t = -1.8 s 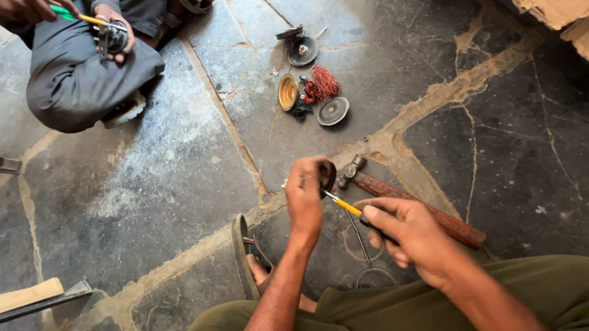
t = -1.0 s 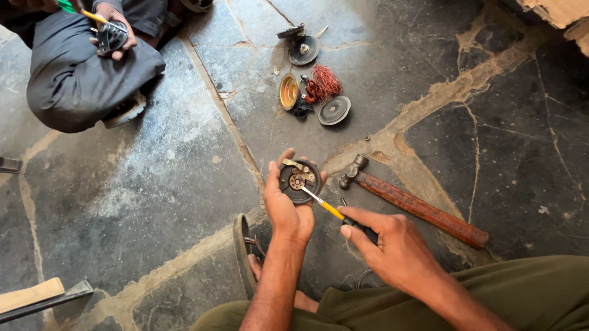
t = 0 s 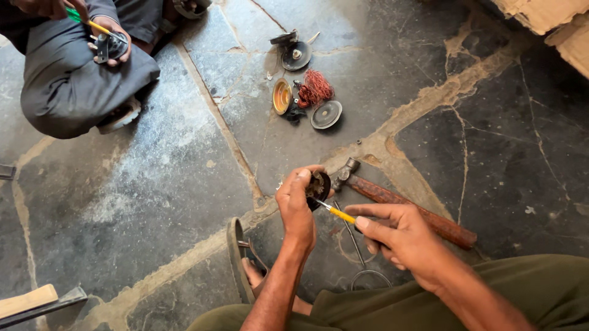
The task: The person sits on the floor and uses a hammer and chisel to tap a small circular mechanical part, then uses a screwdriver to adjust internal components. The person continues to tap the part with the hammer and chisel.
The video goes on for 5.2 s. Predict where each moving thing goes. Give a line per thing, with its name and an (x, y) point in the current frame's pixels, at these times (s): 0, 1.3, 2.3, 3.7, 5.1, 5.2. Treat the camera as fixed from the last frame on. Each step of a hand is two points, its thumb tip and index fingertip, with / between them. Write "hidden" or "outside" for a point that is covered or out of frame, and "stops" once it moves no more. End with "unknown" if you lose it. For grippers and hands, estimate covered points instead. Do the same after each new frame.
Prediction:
round black horn housing with metal contacts: (317, 188) (299, 182) (309, 190) (293, 188) (294, 194) (293, 194)
yellow and black screwdriver: (346, 217) (317, 217) (338, 221) (322, 227) (311, 227) (310, 227)
left hand: (303, 173)/(321, 171) (271, 166)/(287, 157) (286, 173)/(306, 170) (263, 169)/(289, 165) (264, 174)/(287, 171) (263, 175)/(286, 172)
right hand: (361, 223)/(350, 214) (334, 247)/(322, 218) (353, 224)/(342, 217) (330, 242)/(324, 218) (328, 256)/(316, 221) (325, 259)/(314, 222)

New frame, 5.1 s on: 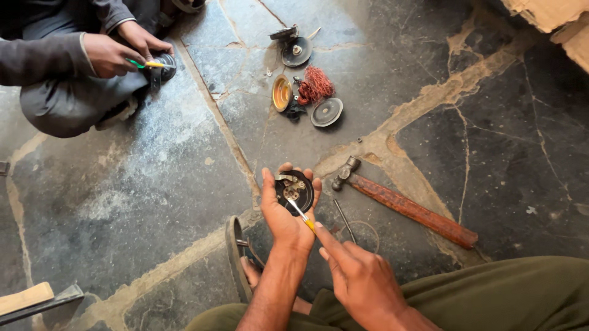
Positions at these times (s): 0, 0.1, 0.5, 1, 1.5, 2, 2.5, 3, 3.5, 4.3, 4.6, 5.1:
round black horn housing with metal contacts: (294, 192) (292, 192) (292, 192) (283, 194) (278, 187) (286, 177) (277, 183) (282, 188) (276, 194) (276, 185) (280, 187) (284, 189)
yellow and black screwdriver: (311, 225) (310, 225) (314, 230) (311, 237) (305, 228) (324, 216) (319, 220) (318, 224) (308, 236) (318, 234) stops
left hand: (263, 172)/(287, 169) (262, 173)/(286, 170) (261, 173)/(286, 169) (252, 176)/(275, 172) (245, 171)/(268, 161) (257, 173)/(272, 152) (251, 168)/(268, 147) (258, 172)/(276, 160) (252, 184)/(266, 171) (248, 173)/(266, 160) (253, 173)/(271, 160) (259, 174)/(275, 163)
right hand: (327, 255)/(315, 220) (325, 257)/(314, 221) (324, 251)/(316, 224) (319, 256)/(315, 222) (315, 247)/(309, 223) (330, 229)/(325, 208) (325, 234)/(319, 206) (326, 241)/(318, 213) (319, 253)/(314, 230) (327, 250)/(316, 221) (326, 247)/(316, 220) (325, 246)/(318, 216)

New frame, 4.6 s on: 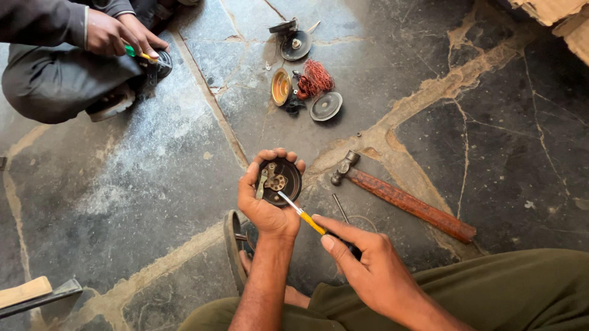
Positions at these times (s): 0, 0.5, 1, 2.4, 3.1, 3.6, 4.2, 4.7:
left hand: (252, 167)/(270, 155) (258, 168)/(274, 158) (251, 174)/(265, 164) (246, 171)/(259, 161) (257, 168)/(276, 152) (258, 173)/(277, 155) (263, 179)/(273, 159) (247, 163)/(272, 150)
right hand: (324, 242)/(315, 215) (324, 240)/(317, 211) (314, 248)/(305, 218) (308, 239)/(302, 214) (327, 241)/(316, 211) (322, 237)/(314, 211) (317, 238)/(301, 225) (320, 234)/(312, 224)

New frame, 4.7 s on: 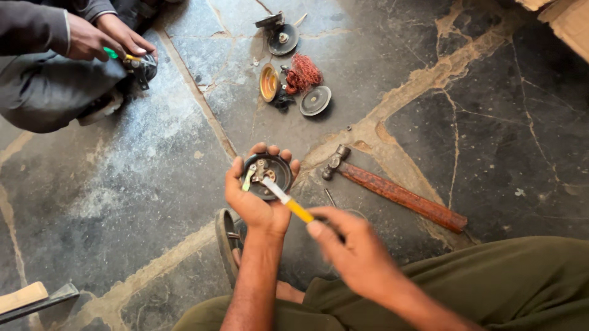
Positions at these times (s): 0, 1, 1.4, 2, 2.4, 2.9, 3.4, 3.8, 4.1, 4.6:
round black horn housing with metal contacts: (266, 176) (310, 169) (320, 179) (320, 192) (324, 196) (314, 195) (315, 208) stops
yellow and black screwdriver: (305, 215) (356, 192) (364, 175) stops
thin steel chisel: (330, 199) (330, 199) (332, 192) (334, 183) (323, 187) (308, 194) (293, 174) (296, 183) (283, 191) (292, 187)
ball-peen hammer with wooden handle: (387, 189) (387, 189) (387, 189) (387, 189) (387, 189) (387, 189) (387, 189) (390, 183) (392, 186) (411, 122)
left hand: (238, 160)/(263, 146) (292, 145)/(314, 153) (317, 183)/(321, 160) (309, 199)/(309, 182) (312, 189)/(320, 173) (315, 180)/(316, 159) (319, 181)/(321, 165) (314, 180)/(309, 172) (304, 182)/(294, 178) (315, 179)/(300, 175)
right hand: (312, 229)/(305, 219) (343, 230)/(337, 216) (358, 227)/(349, 208) (362, 201)/(373, 192) (352, 192)/(349, 163) (336, 182)/(336, 173) (347, 179)/(353, 150) (364, 178)/(365, 150) (365, 179)/(369, 158) (412, 122)/(417, 87)

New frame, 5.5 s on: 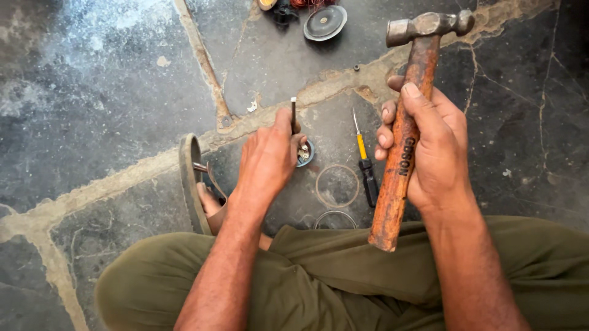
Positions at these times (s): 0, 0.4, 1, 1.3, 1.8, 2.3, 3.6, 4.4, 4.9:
thin steel chisel: (294, 120) (294, 126) (292, 120) (301, 132) (290, 135) (297, 126) (290, 138) (295, 138) (297, 137)
ball-peen hammer with wooden handle: (409, 120) (410, 120) (399, 119) (409, 156) (426, 232) (383, 206) (411, 163) (395, 172) (394, 180)
left hand: (304, 135)/(289, 126) (301, 140)/(289, 128) (297, 135)/(287, 130) (301, 144)/(294, 133) (288, 145)/(287, 137) (297, 138)/(292, 133) (293, 150)/(291, 145) stops
right hand: (413, 88)/(393, 83) (405, 90)/(389, 82) (386, 95)/(370, 87) (387, 150)/(383, 105) (354, 172)/(380, 105) (343, 168)/(360, 103) (347, 142)/(360, 73) (341, 159)/(353, 90) (349, 149)/(362, 89)

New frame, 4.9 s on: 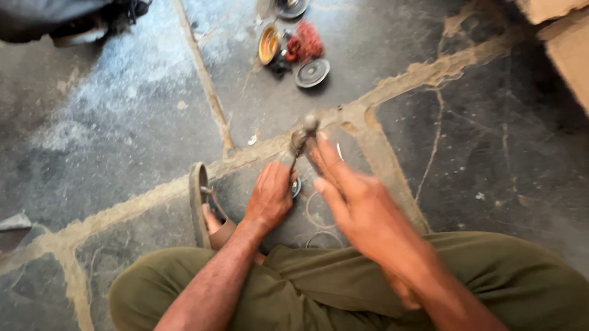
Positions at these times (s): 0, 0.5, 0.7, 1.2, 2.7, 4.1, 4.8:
thin steel chisel: (293, 165) (283, 166) (284, 166) (291, 167) (280, 164) (283, 162) (277, 171)
ball-peen hammer with wooden handle: (339, 188) (358, 174) (336, 182) (331, 190) (344, 180) (338, 183) (359, 170)
right hand: (324, 172)/(333, 123) (339, 166)/(358, 111) (317, 181)/(328, 125) (315, 184)/(320, 131) (325, 173)/(336, 120) (321, 176)/(334, 124) (346, 146)/(355, 121)

